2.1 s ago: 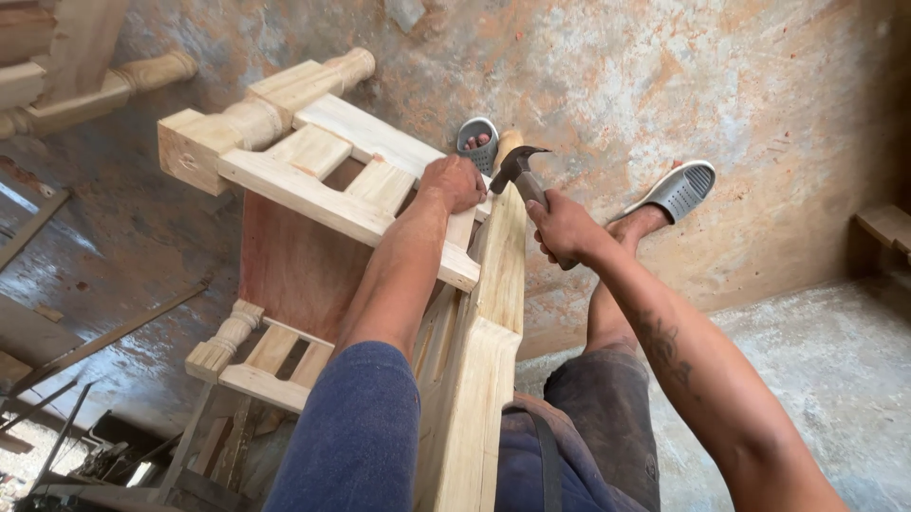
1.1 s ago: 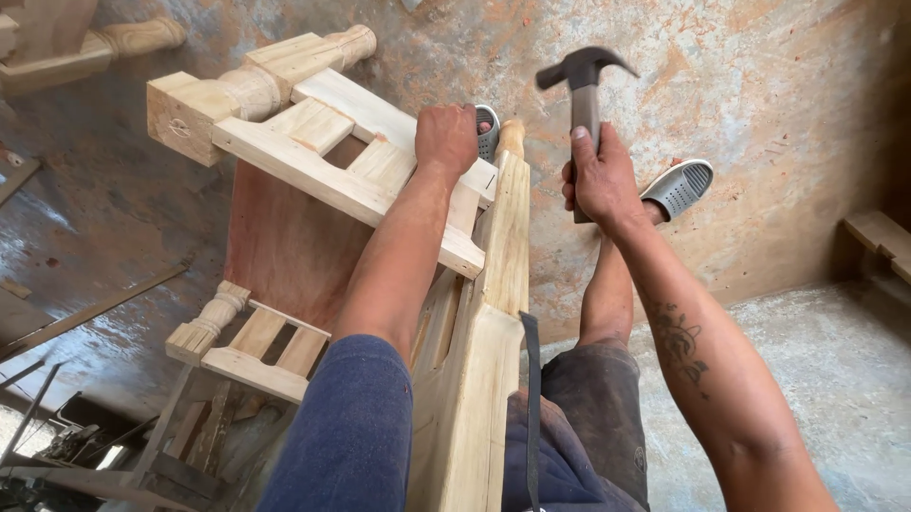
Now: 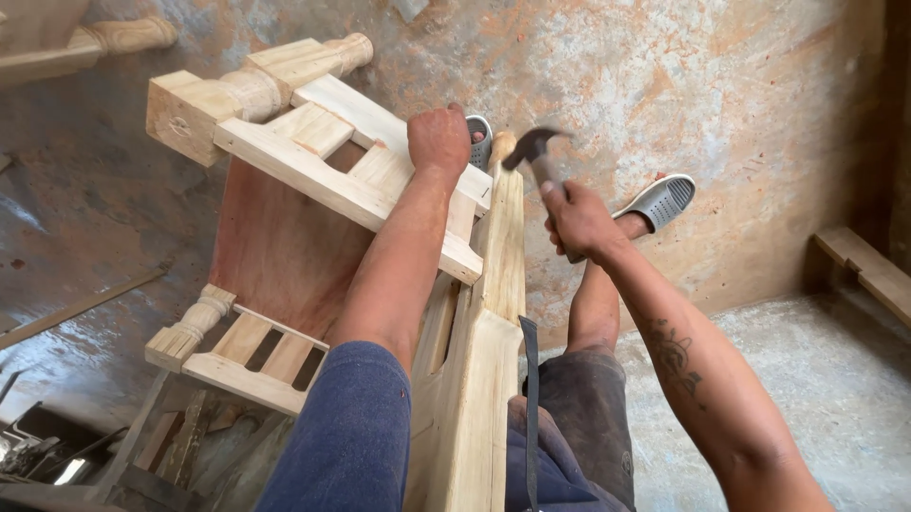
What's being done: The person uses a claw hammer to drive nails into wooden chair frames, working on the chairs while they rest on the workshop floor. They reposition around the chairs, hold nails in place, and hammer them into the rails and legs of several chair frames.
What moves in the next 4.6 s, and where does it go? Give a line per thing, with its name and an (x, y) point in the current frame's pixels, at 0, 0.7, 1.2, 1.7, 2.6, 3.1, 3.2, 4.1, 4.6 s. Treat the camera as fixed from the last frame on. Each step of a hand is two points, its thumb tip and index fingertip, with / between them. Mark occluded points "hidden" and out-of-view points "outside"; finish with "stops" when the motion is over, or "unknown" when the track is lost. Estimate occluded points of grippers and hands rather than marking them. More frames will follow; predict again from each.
claw hammer: (545, 172) (530, 195) (545, 182) (479, 153) (475, 158) (477, 120) (451, 121) (480, 161) (490, 168)
left hand: (477, 138)/(451, 122) (474, 136)/(448, 121) (472, 136)/(452, 125) (378, 87)/(363, 84) (324, 108)/(307, 129) (315, 105)/(307, 120) (322, 102)/(314, 121) (325, 101)/(319, 112) (324, 108)/(316, 103)
right hand: (544, 187)/(547, 205) (540, 193)/(544, 211) (544, 201)/(547, 218) (511, 154)/(489, 143) (500, 160)/(478, 151) (486, 145)/(501, 130) (451, 136)/(466, 115) (437, 168)/(455, 168) (451, 165)/(468, 169)

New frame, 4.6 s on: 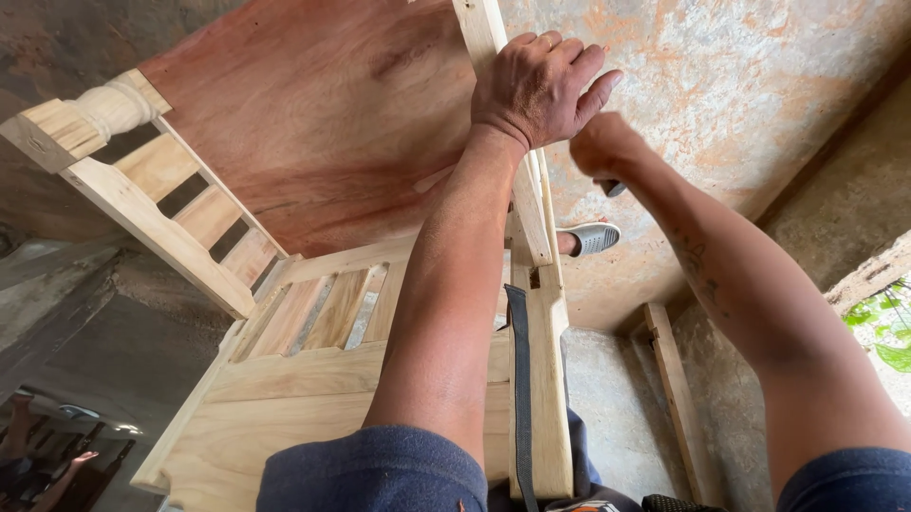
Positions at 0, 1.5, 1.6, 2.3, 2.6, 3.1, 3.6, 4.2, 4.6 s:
claw hammer: (606, 176) (632, 174) (661, 161) (613, 195) (602, 189) (610, 192) (637, 175) (629, 182) (635, 187)
left hand: (617, 74)/(597, 55) (617, 66)/(576, 74) (618, 69)/(578, 74) stops
right hand: (577, 152)/(580, 162) (614, 193)/(626, 180) (635, 174)/(652, 166) (609, 214)/(612, 198) (595, 216)/(599, 201) (606, 214)/(613, 198) (615, 191)/(626, 185) (605, 195)/(623, 193) (608, 200)/(631, 192)

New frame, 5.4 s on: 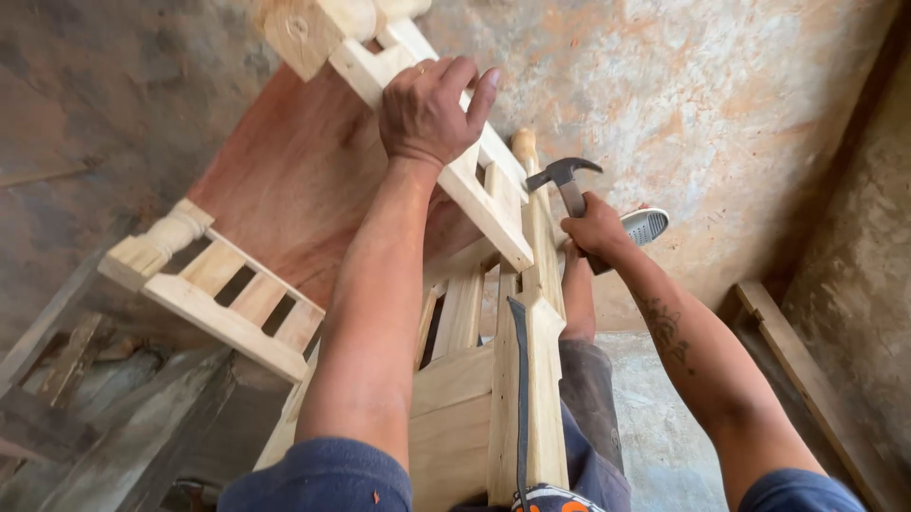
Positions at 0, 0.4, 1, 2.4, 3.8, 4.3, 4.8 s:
claw hammer: (572, 199) (591, 181) (596, 206) (845, 462) outside outside outside
left hand: (491, 63)/(461, 81) (487, 68)/(456, 88) (492, 63)/(467, 75) (712, 410)/(722, 405) outside outside outside
right hand: (565, 212)/(581, 195) (570, 202)/(590, 196) (577, 227)/(591, 216) (796, 456)/(807, 453) outside outside outside

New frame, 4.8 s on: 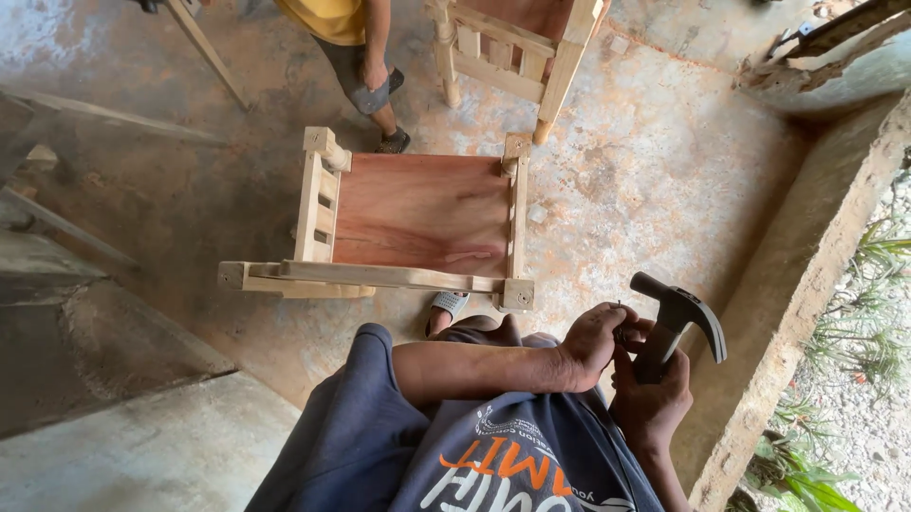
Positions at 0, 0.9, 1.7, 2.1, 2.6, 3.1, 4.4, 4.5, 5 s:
claw hammer: (662, 340) (626, 323) (698, 371) (695, 383) (728, 395) (727, 387) (572, 297) (570, 291) (574, 256)
handful of nails: hidden hidden (636, 362) (654, 371) hidden hidden hidden hidden hidden
left hand: (623, 315)/(636, 320) (599, 319)/(608, 310) (638, 344)/(653, 341) (657, 338)/(676, 361) (641, 345)/(641, 366) (684, 397)/(686, 388) (529, 234)/(528, 233) stops
right hand: (617, 347)/(647, 334) (599, 338)/(626, 329) (667, 377)/(693, 366) (664, 394)/(706, 384) (687, 402)/(714, 393) (696, 388)/(718, 385) (566, 295)/(566, 301) (564, 289)/(566, 295) (567, 256)/(570, 261)

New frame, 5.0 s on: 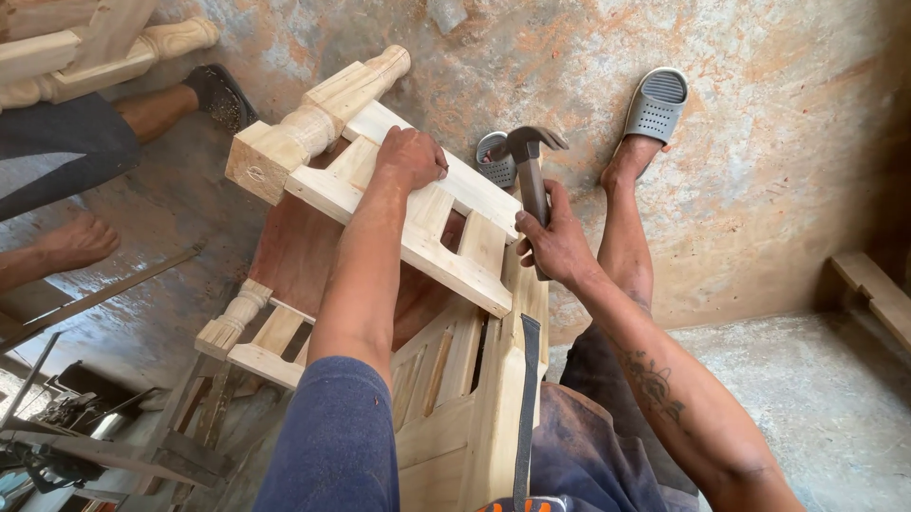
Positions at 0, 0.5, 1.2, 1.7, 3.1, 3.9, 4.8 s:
claw hammer: (531, 183) (486, 171) (492, 168) (500, 165) (514, 151) (531, 147) (544, 141)
left hand: (441, 175)/(442, 173) (440, 175)/(441, 175) (441, 174)/(442, 175) (446, 170)/(446, 171) (440, 176)/(439, 178) (405, 116)/(388, 110) (308, 87)/(299, 95)
right hand: (518, 214)/(534, 189) (478, 182)/(488, 190) (480, 187)/(489, 195) (489, 182)/(497, 189) (496, 177)/(501, 185) (508, 173)/(511, 187) (516, 155)/(513, 171)

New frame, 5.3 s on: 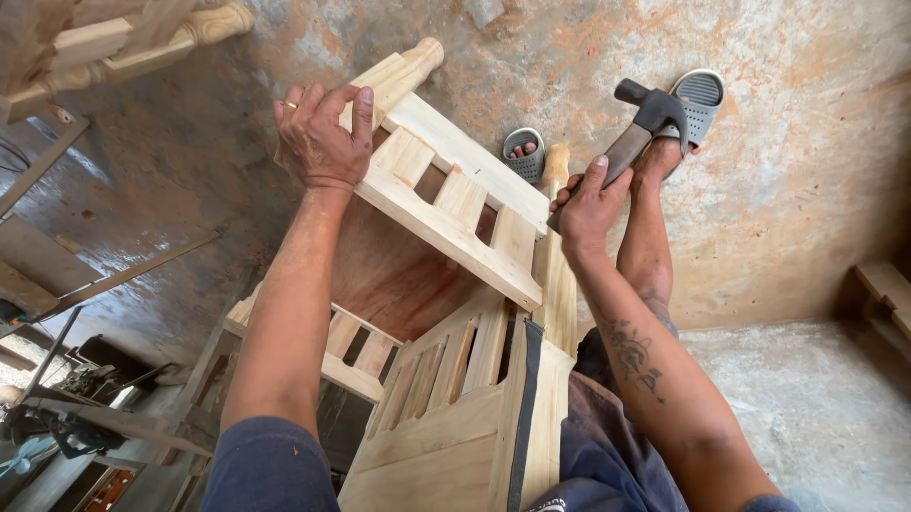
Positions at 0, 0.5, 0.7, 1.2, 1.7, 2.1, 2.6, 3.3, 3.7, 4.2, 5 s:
claw hammer: (623, 149) (606, 150) (542, 157) (552, 154) (657, 186) (804, 198) outside (893, 193) outside outside outside
handful of nails: hidden hidden hidden hidden (534, 177) (711, 214) (815, 213) (788, 234) (811, 223) hidden hidden
left hand: (371, 90)/(357, 94) (370, 89)/(357, 98) (369, 89)/(355, 98) (360, 96)/(355, 91) (523, 152)/(532, 123) (710, 195)/(714, 173) (806, 203)/(800, 184) (763, 209)/(771, 195) (785, 207)/(795, 197) (867, 300)/(862, 292) outside
right hand: (591, 159)/(585, 173) (559, 168)/(557, 180) (533, 173)/(538, 189) (531, 169)/(538, 178) (628, 211)/(636, 214) (722, 237)/(769, 214) (816, 226)/(906, 219) (831, 226)/(880, 206) (832, 232)/(901, 220) (857, 341)/outside outside

